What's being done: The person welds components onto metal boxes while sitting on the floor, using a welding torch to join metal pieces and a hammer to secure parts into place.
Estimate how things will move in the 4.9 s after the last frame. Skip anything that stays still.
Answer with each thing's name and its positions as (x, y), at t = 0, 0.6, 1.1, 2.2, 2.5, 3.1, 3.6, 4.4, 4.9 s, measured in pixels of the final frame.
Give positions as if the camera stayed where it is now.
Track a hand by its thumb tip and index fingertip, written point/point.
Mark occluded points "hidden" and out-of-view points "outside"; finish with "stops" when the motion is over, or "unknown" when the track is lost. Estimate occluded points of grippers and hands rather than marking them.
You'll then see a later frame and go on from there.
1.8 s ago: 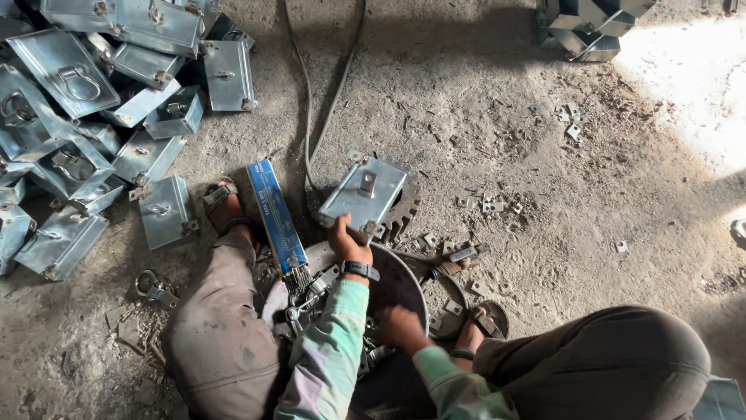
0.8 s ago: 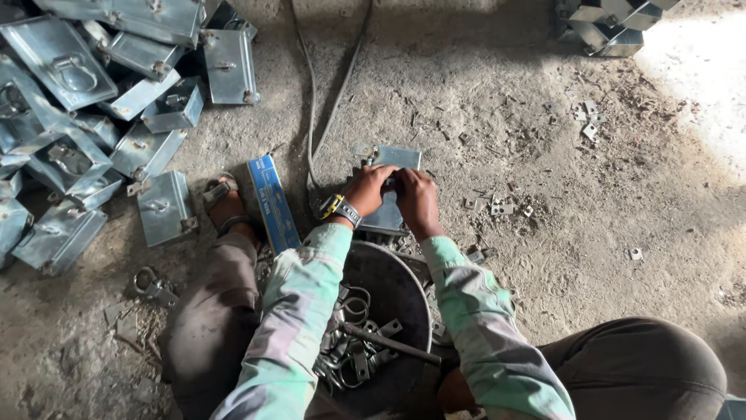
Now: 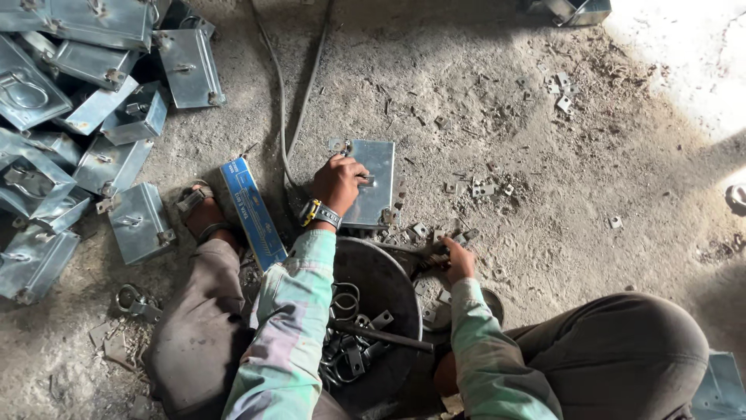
galvanized metal box with latch tab: (366, 182) (368, 180) (372, 171) (370, 168) (371, 168) (365, 170) (368, 166) (370, 167) (370, 174)
welding electrode holder with cable: (452, 244) (435, 229) (383, 209) (380, 212) (378, 208) (381, 208) (377, 207) (375, 207) (426, 202)
right hand: (443, 241)/(444, 248) (443, 225)/(444, 213) (350, 227)/(400, 208) (344, 231)/(389, 211) (344, 232)/(390, 209) (345, 230)/(391, 206) (345, 230)/(388, 208) (346, 230)/(389, 206) (395, 212)/(442, 205)

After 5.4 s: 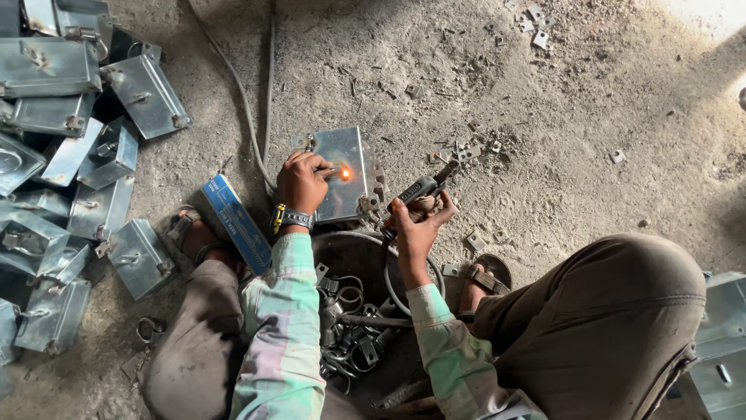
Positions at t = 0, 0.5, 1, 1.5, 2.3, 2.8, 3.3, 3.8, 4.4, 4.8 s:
galvanized metal box with latch tab: (339, 174) (340, 186) (317, 171) (261, 153) (337, 194) (329, 188) stops
welding electrode holder with cable: (422, 192) (456, 203) (462, 202) (453, 210) (365, 218) (341, 218) (342, 215) (346, 214) (349, 212) (366, 204)
left hand: (320, 167)/(326, 169) (372, 213)/(302, 192) (333, 200)/(286, 198) (233, 218)/(285, 178) (314, 238)/(280, 182) (311, 235)/(272, 177) (315, 230)/(274, 177) stops
right hand: (396, 201)/(438, 193) (437, 202)/(478, 197) (447, 203)/(484, 199) (444, 209)/(477, 202) (348, 255)/(380, 214) (325, 256)/(354, 214) (327, 256)/(355, 211) (337, 254)/(356, 211) (339, 253)/(359, 210) (347, 245)/(361, 208)

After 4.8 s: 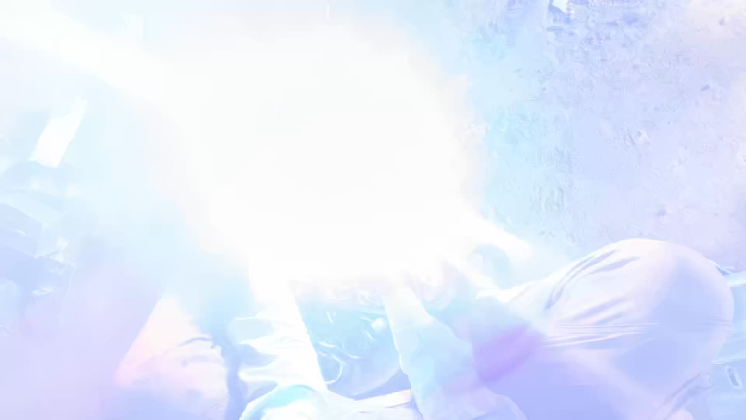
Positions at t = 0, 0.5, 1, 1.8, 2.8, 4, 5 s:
galvanized metal box with latch tab: (328, 166) (328, 163) (326, 147) stops
welding electrode holder with cable: (361, 186) (387, 173) (387, 149) (365, 151) (350, 153) (361, 149) (356, 148)
left hand: (311, 212)/(268, 154) (314, 210)/(274, 161) (329, 180)/(280, 121) (337, 175)/(288, 121) (341, 171)/(295, 119) (336, 167)/(284, 117) (343, 164)/(288, 119)
right hand: (340, 231)/(356, 190) (382, 216)/(404, 160) (393, 187)/(391, 127) (378, 184)/(365, 134) (361, 185)/(341, 170) (376, 182)/(358, 135) (367, 182)/(345, 159)

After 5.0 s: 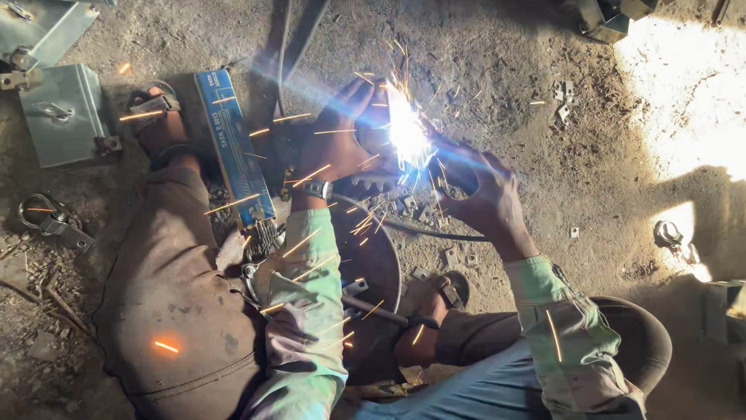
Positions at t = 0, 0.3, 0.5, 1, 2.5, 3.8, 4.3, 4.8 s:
galvanized metal box with latch tab: (387, 131) (388, 129) (388, 127) (386, 126) (409, 134) hidden outside outside
welding electrode holder with cable: (450, 161) (455, 151) (458, 144) (440, 150) (526, 141) (558, 147) (571, 137) (592, 143)
left hand: (391, 159)/(366, 86) (387, 161)/(364, 84) (384, 159)/(360, 81) (380, 153)/(365, 80) (377, 167)/(373, 86) (204, 122)/(195, 113) (218, 172)/(225, 179) (247, 231)/(244, 234)
right hand: (437, 194)/(434, 164) (444, 183)/(453, 157) (452, 185)/(470, 137) (437, 186)/(450, 143) (543, 170)/(542, 118) (591, 137)/(568, 137) (602, 128)/(573, 127) (636, 146)/(615, 136)

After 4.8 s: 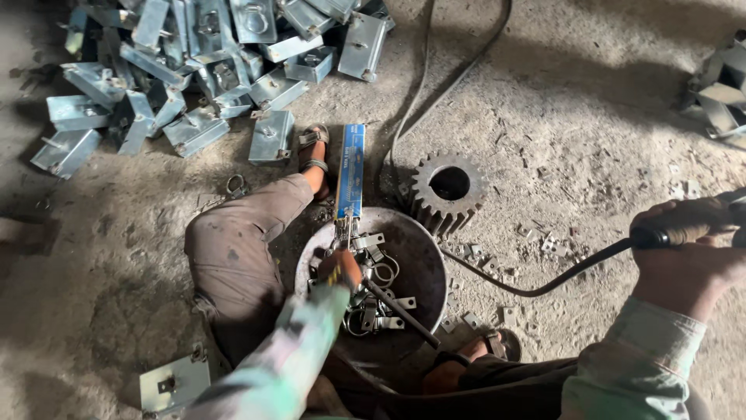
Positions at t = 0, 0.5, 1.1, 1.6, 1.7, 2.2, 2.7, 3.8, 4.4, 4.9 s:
welding electrode holder with cable: (690, 224) (694, 243) (686, 261) (675, 253) (645, 242) (630, 249) (581, 252) (563, 291) (547, 313) (547, 313)
thin welding rod: (349, 233) (342, 236) (416, 277) (440, 294) (483, 278) (482, 241) (482, 197) (595, 243) (593, 263) (593, 263)
left hand: (348, 265)/(346, 267) (352, 224)/(346, 224) (400, 254)/(399, 248) (469, 259)/(480, 269) (512, 257)/(520, 276) (498, 175)/(499, 173) (488, 196)/(486, 184) (396, 166)/(397, 158) (406, 283)/(404, 275) (422, 291)/(420, 283)
right hand: outside/(718, 217) (721, 236)/(698, 229) (686, 270)/(685, 256) (635, 252)/(650, 237) (616, 248)/(655, 246) (591, 262)/(621, 259) (553, 268)/(588, 251) (579, 268)/(556, 280) (620, 252)/(632, 261) outside

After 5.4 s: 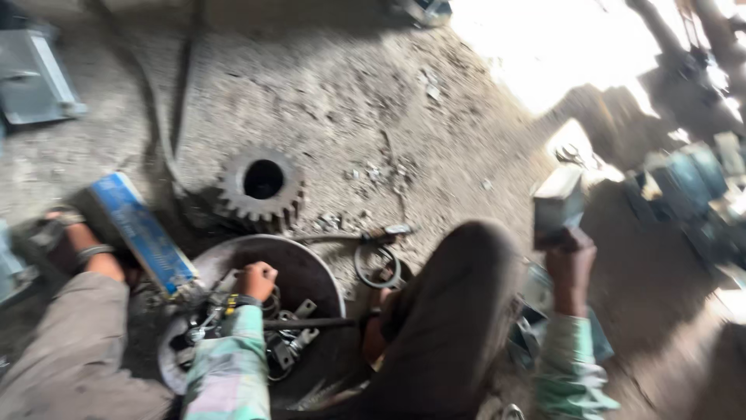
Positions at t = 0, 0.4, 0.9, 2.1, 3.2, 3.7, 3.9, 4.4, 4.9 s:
open galvanized metal box: (558, 204) (312, 99) (270, 150) (272, 169) stops
metal ring latch: hidden hidden (273, 284) (301, 169) (315, 158) (269, 152) (269, 157) (278, 157) (279, 152)
metal-handled hammer: (309, 323) (309, 323) (309, 323) (309, 323) (309, 323) (287, 326) (291, 332) (361, 276) (312, 182)
left hand: (278, 270)/(273, 271) (280, 276)/(280, 273) (277, 273)/(274, 274) (274, 168)/(262, 185) (285, 131)/(291, 143) (257, 122)/(256, 140) (254, 126)/(253, 141) (268, 129)/(261, 135) (273, 130)/(264, 134)
right hand: (552, 239)/(549, 232) (350, 147)/(336, 152) (293, 190)/(284, 187) (304, 183)/(301, 194) (305, 180)/(317, 164) (304, 319)/(306, 295) (311, 343)/(310, 321) (363, 282)/(366, 270) (335, 217)/(336, 215)

